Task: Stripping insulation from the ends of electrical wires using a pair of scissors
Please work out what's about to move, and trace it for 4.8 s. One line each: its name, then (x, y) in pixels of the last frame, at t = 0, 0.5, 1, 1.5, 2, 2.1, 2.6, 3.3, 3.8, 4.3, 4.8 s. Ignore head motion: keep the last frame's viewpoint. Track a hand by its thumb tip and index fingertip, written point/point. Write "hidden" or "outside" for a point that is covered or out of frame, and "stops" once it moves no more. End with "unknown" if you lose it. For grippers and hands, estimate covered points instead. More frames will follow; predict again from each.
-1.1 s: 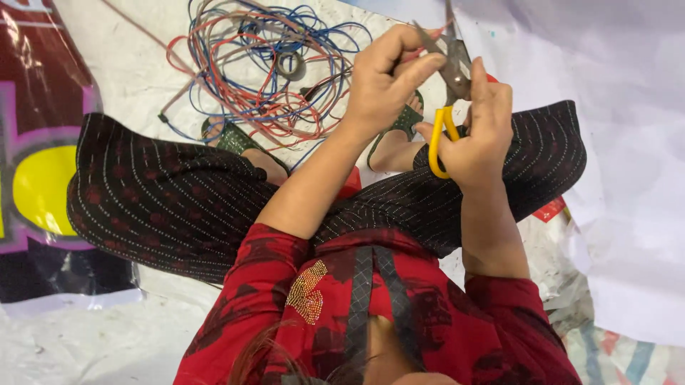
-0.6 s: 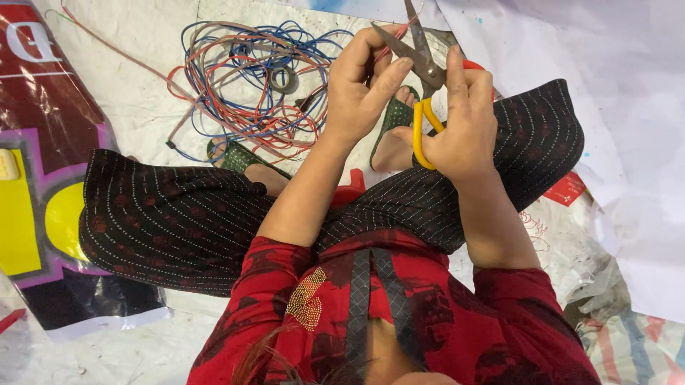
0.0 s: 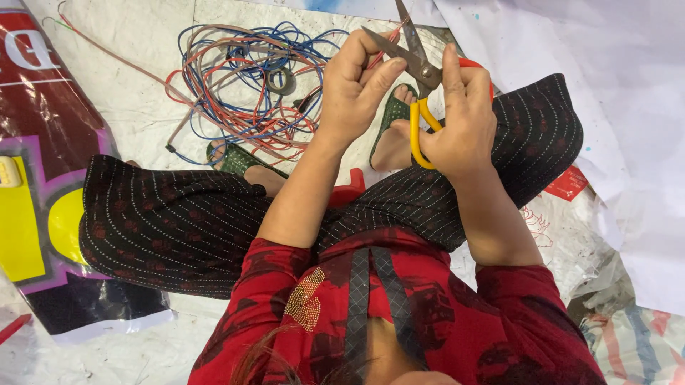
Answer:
scissors with yellow and red handles: (427, 77) (425, 78) (455, 68) (424, 77) (425, 80) (426, 78) (425, 76) (423, 78) (462, 62) (526, 75) (514, 75)
short red wire piece: (387, 45) (382, 52) (378, 38) (380, 37) (378, 46) (374, 61) (383, 41) (378, 52) (381, 59) (439, 84) (441, 80)
left hand: (401, 62)/(391, 59) (399, 64)/(385, 64) (399, 65)/(388, 24) (399, 57)/(387, 50) (400, 61)/(388, 54) (398, 58)/(388, 57) (397, 62)/(395, 45) (397, 60)/(389, 37) (400, 59)/(395, 43) (431, 91)/(455, 70) (429, 87)/(447, 73)
right hand: (391, 124)/(451, 49) (391, 124)/(449, 48) (397, 115)/(477, 42) (389, 130)/(445, 49) (390, 124)/(446, 51) (388, 125)/(445, 50) (384, 133)/(448, 49) (388, 132)/(445, 51) (411, 93)/(490, 31) (472, 103)/(517, 44) (463, 98)/(517, 51)

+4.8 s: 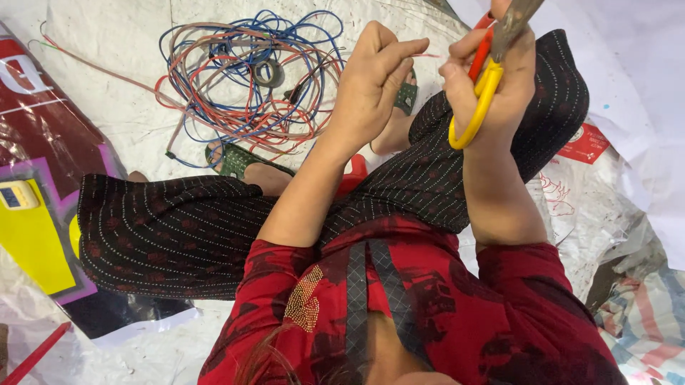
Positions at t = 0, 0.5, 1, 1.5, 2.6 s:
scissors with yellow and red handles: (502, 37) (474, 44) (461, 43) (494, 29) (497, 33)
short red wire piece: (420, 55) (418, 55) (406, 54) (427, 70) (433, 75)
left hand: (407, 64)/(426, 45) (403, 61)/(421, 60) (392, 57)/(409, 69) (415, 79)/(419, 74) (428, 80)/(426, 76)
right hand: (449, 70)/(501, 8) (433, 67)/(487, 13) (424, 77)/(468, 17) (447, 66)/(481, 6) (450, 70)/(482, 13)

